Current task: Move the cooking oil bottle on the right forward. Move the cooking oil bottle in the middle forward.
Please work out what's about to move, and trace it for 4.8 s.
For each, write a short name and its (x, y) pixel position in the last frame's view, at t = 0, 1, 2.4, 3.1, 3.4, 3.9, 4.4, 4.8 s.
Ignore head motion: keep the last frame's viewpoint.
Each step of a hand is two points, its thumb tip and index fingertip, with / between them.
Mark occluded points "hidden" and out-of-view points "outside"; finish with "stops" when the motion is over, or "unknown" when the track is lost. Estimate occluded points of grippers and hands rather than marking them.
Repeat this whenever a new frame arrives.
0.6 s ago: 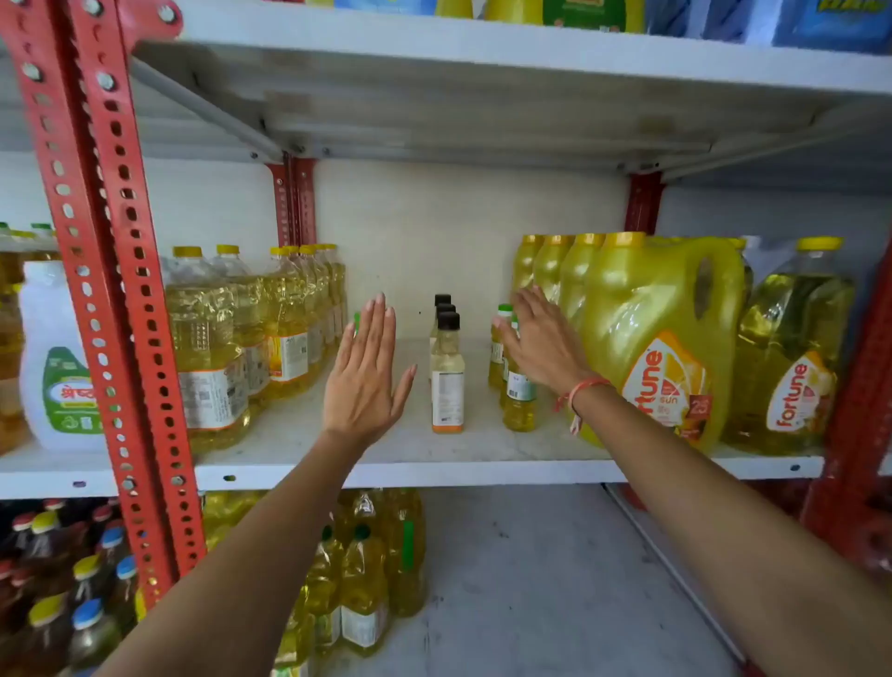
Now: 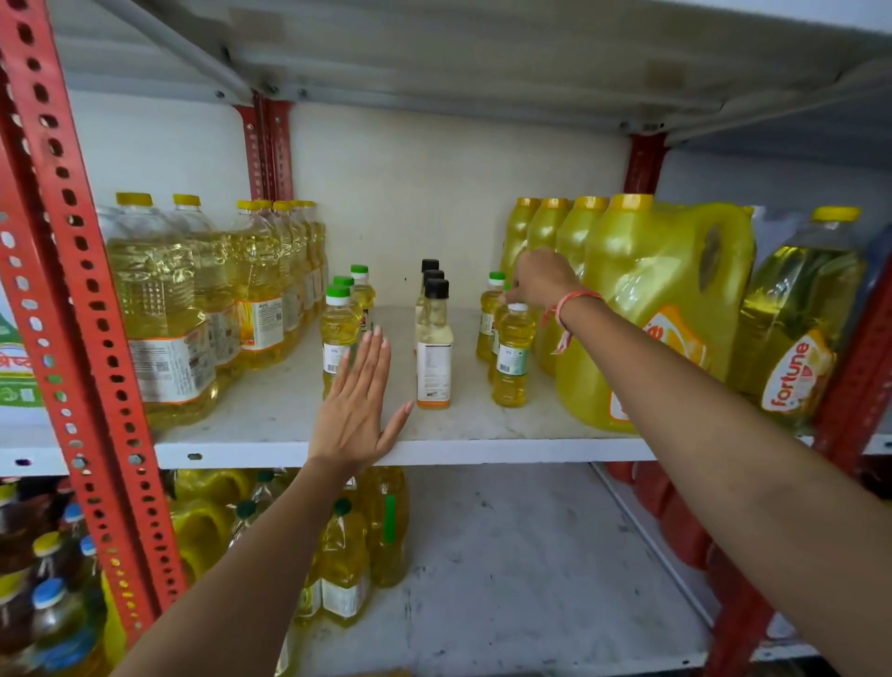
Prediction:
small green-capped oil bottle: (511, 357) (516, 362) (534, 376) stops
black-capped square oil bottle: (435, 353) (435, 353) (434, 351) (432, 350) (432, 352) (446, 374) stops
left hand: (412, 391)/(382, 339) (410, 390)/(384, 338) (393, 395)/(365, 342) (392, 395)/(364, 343) (388, 391)/(364, 341) (390, 395)/(364, 343) (390, 394)/(364, 344) (359, 392)/(332, 342)
right hand: (499, 300)/(519, 285) (524, 315)/(519, 301) (416, 276)/(450, 285) (427, 297)/(435, 283) (426, 297)/(432, 284) (443, 313)/(442, 299) stops

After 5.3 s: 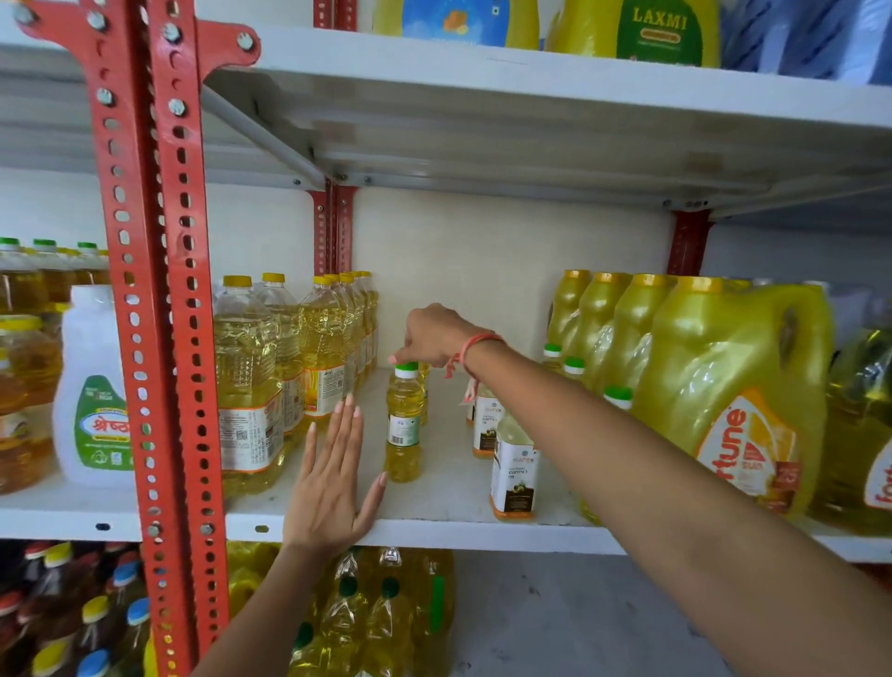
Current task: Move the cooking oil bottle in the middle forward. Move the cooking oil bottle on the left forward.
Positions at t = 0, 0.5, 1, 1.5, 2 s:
small green-capped oil bottle: (404, 423) (399, 425) (394, 442) (396, 454) (394, 452)
left hand: (386, 462)/(358, 407) (380, 462)/(355, 408) (360, 457)/(351, 407) stops
right hand: (388, 355)/(416, 353) (393, 381)/(399, 364) (381, 390)/(402, 375) (385, 397)/(401, 386) (382, 397)/(396, 384)

